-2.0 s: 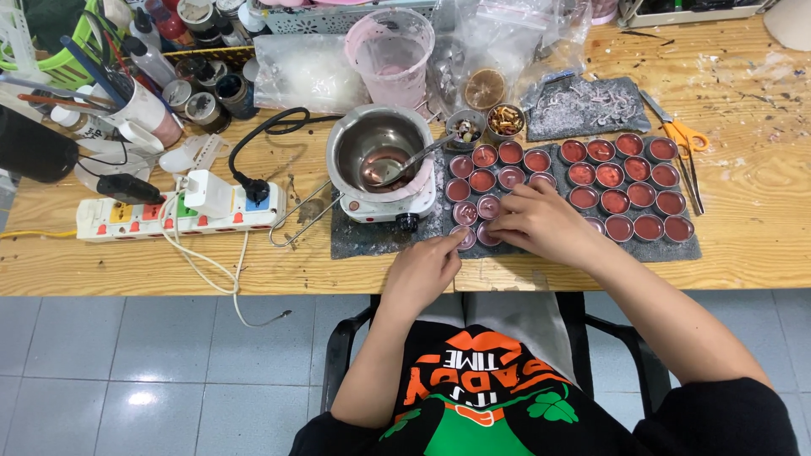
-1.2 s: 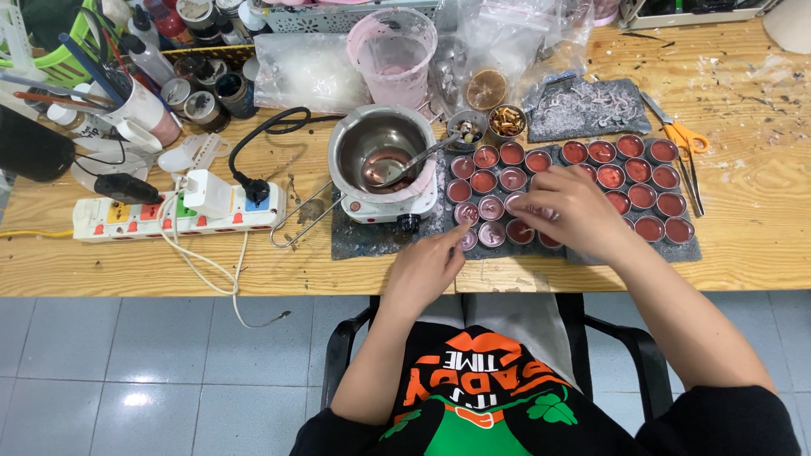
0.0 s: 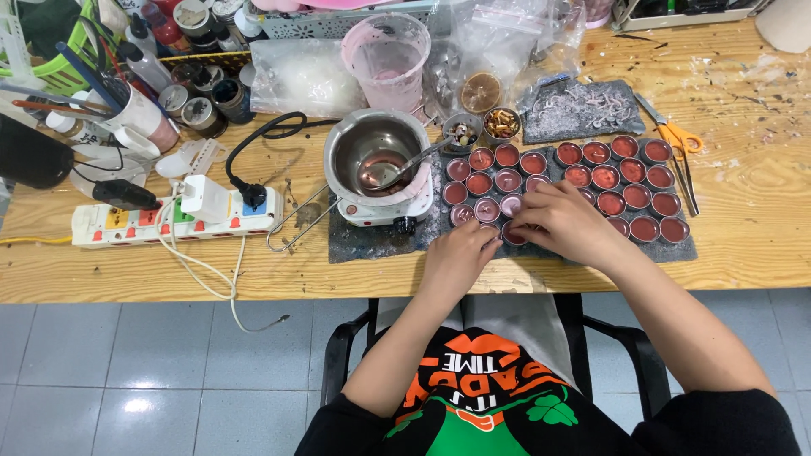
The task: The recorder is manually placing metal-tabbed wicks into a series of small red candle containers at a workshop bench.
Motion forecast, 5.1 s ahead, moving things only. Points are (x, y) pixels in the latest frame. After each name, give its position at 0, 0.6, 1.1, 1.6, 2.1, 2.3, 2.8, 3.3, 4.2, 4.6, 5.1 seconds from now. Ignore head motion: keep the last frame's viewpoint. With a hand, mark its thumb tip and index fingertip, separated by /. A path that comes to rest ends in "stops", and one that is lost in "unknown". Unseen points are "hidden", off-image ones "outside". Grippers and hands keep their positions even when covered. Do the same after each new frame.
short pale candle wick: hidden hidden hidden hidden hidden hidden hidden hidden hidden (599, 96) (589, 163)
left hand: (500, 244)/(496, 234) (490, 234)/(484, 231) (490, 234)/(483, 232) (513, 249)/(501, 221) (504, 251)/(490, 223) (500, 242)/(493, 229) (489, 239)/(484, 233) (517, 229)/(508, 217) (551, 138)/(548, 138) (574, 139)/(575, 107) (588, 177)/(595, 150)
right hand: (520, 238)/(514, 229) (520, 225)/(512, 213) (534, 238)/(524, 227) (531, 238)/(522, 233) (526, 232)/(514, 222) (507, 218)/(500, 205) (505, 214)/(501, 207) (605, 141)/(604, 131) (573, 111)/(576, 106) (610, 99)/(610, 98) (610, 168)/(604, 157)

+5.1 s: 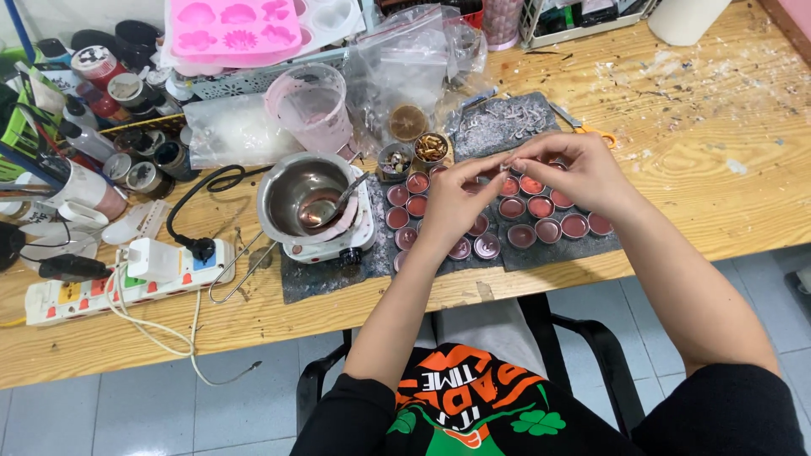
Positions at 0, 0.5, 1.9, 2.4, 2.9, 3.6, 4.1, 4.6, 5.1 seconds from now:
short pale candle wick: (506, 166) (506, 187) (544, 226) (544, 228) (550, 235) stops
short pale candle wick: hidden hidden hidden hidden hidden hidden hidden (562, 143) (565, 183)
left hand: (504, 179)/(506, 153) (502, 201)/(503, 179) (525, 237)/(535, 218) (532, 236)/(540, 222) (522, 225)/(530, 207) (494, 146)/(496, 143) (495, 135)/(495, 137) (566, 151)/(564, 134) (559, 195)/(560, 180)
right hand: (521, 168)/(516, 159) (518, 195)/(512, 183) (555, 237)/(552, 230) (549, 237)/(550, 230) (572, 219)/(570, 210) (533, 133)/(532, 133) (559, 117)/(558, 111) (565, 152)/(564, 140) (579, 190)/(588, 181)

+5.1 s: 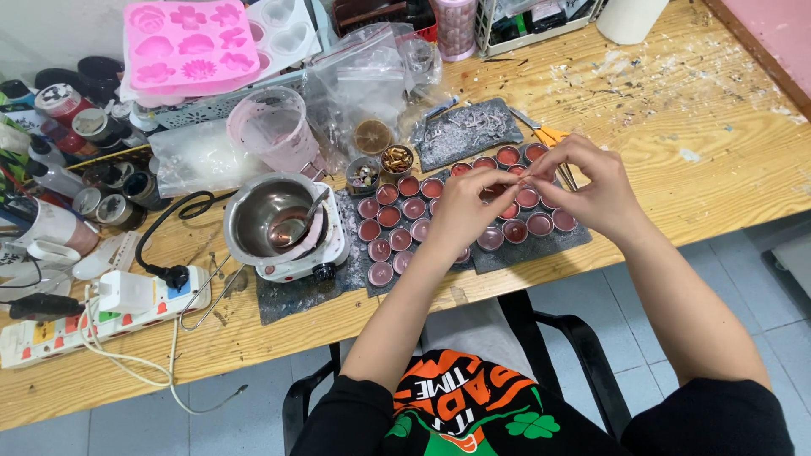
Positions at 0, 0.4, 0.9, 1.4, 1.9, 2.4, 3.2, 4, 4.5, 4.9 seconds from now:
short pale candle wick: (521, 179) (527, 190) (534, 195) (541, 198) (543, 205) (536, 222) (538, 219) (537, 231) stops
left hand: (517, 190)/(517, 176) (518, 196)/(530, 190) (523, 200)/(532, 199) (538, 211)/(541, 197) (537, 221)/(541, 186) (524, 230)/(529, 214) (529, 227)/(532, 215) (465, 153)/(466, 142) (480, 150)/(493, 142) (483, 152)/(493, 135)
right hand: (534, 184)/(541, 174) (537, 194)/(559, 191) (545, 198)/(573, 196) (557, 194)/(589, 193) (557, 206)/(590, 205) (547, 226)/(560, 228) (545, 224)/(556, 226) (521, 134)/(518, 119) (506, 133)/(507, 123) (517, 119)/(526, 111)

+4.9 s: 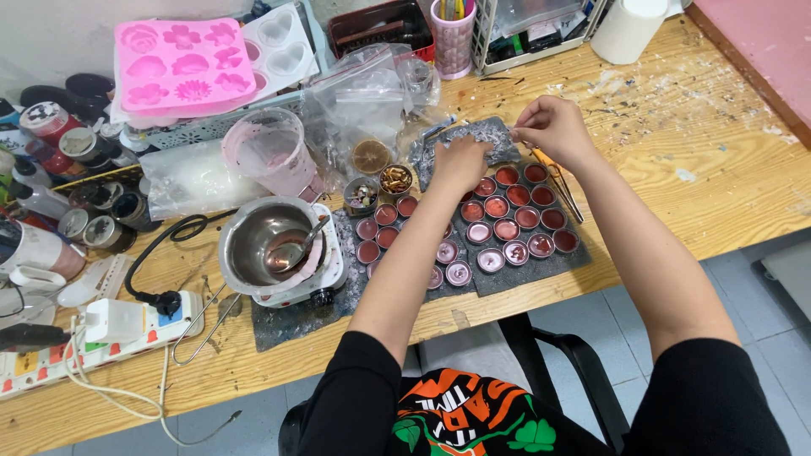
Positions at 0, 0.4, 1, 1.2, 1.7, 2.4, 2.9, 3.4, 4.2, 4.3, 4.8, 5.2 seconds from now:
short pale candle wick: (511, 132) (511, 160) (498, 209) (497, 212) (494, 218) (536, 229) (568, 234) (566, 233) (562, 240) stops
left hand: (480, 165)/(490, 149) (507, 171)/(510, 157) (494, 220)/(493, 203) (496, 225)/(494, 208) (493, 227)/(493, 210) (535, 242)/(535, 218) (547, 244)/(550, 224) (551, 243)/(554, 225) (454, 172)/(447, 167) (447, 162)/(445, 159) (459, 165)/(461, 163) (461, 163)/(461, 163)
right hand: (514, 134)/(523, 126) (521, 162)/(532, 152) (509, 206)/(505, 190) (509, 208)/(505, 201) (503, 218)/(502, 213) (546, 233)/(543, 220) (573, 238)/(576, 227) (567, 238)/(572, 230) (538, 158)/(545, 156) (512, 150)/(510, 141) (490, 147)/(489, 148) (488, 150)/(483, 147)

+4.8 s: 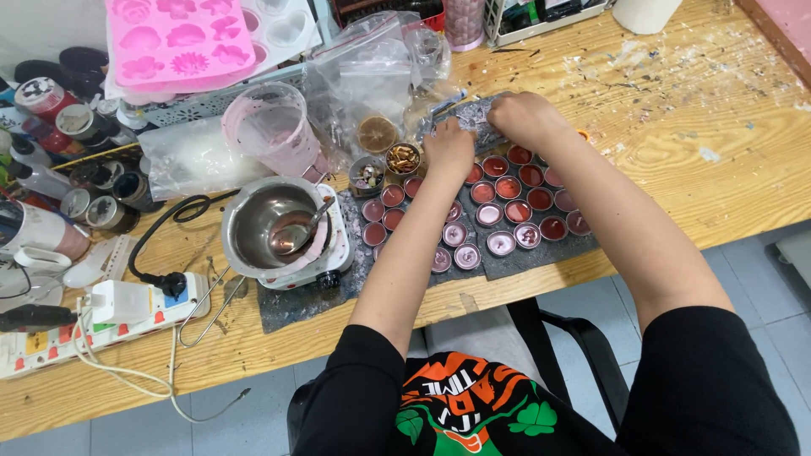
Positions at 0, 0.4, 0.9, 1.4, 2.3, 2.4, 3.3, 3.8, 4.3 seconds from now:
short pale candle wick: hidden hidden (503, 105) (505, 158) (444, 205) (443, 210) (425, 190) stops
left hand: (469, 143)/(471, 140) (471, 141)/(471, 140) (473, 140)/(468, 140) (484, 139)/(488, 126) (432, 198)/(439, 196) (433, 204)/(439, 198) (418, 199)/(419, 185) stops
right hand: (502, 124)/(502, 125) (500, 127)/(495, 124) (508, 107)/(506, 101) (518, 165)/(519, 158) (443, 209)/(448, 200) (444, 216)/(447, 208) (435, 197)/(427, 178) stops

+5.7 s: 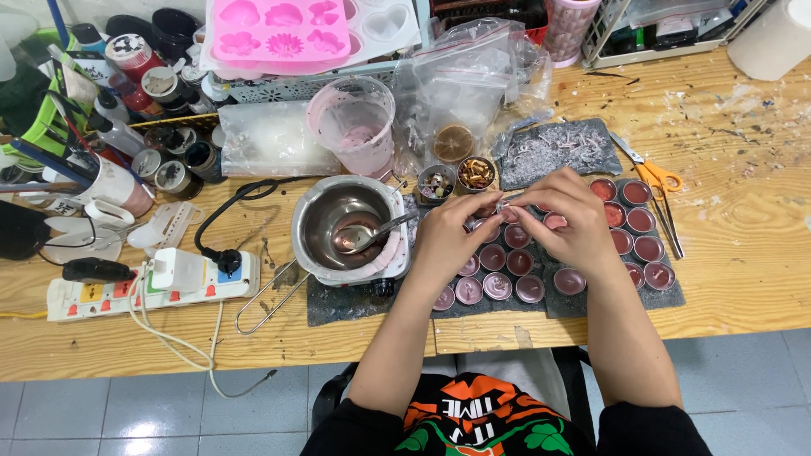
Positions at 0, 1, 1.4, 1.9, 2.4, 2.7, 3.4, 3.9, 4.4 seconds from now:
short pale candle wick: (499, 206) (634, 225) (647, 229) (643, 236) (639, 234) (645, 242) stops
left hand: (501, 220)/(496, 191) (541, 270)/(543, 250) (598, 261)/(601, 237) (618, 254)/(637, 235) (617, 250)/(635, 228) (554, 203)/(564, 182) (542, 167)/(541, 164) stops
right hand: (516, 212)/(517, 200) (655, 236)/(660, 228) (657, 235)/(664, 233) (655, 250)/(655, 239) (651, 247)/(655, 237) (672, 208)/(675, 204) (601, 146)/(594, 146) (603, 140)/(594, 137) (613, 132)/(616, 128)

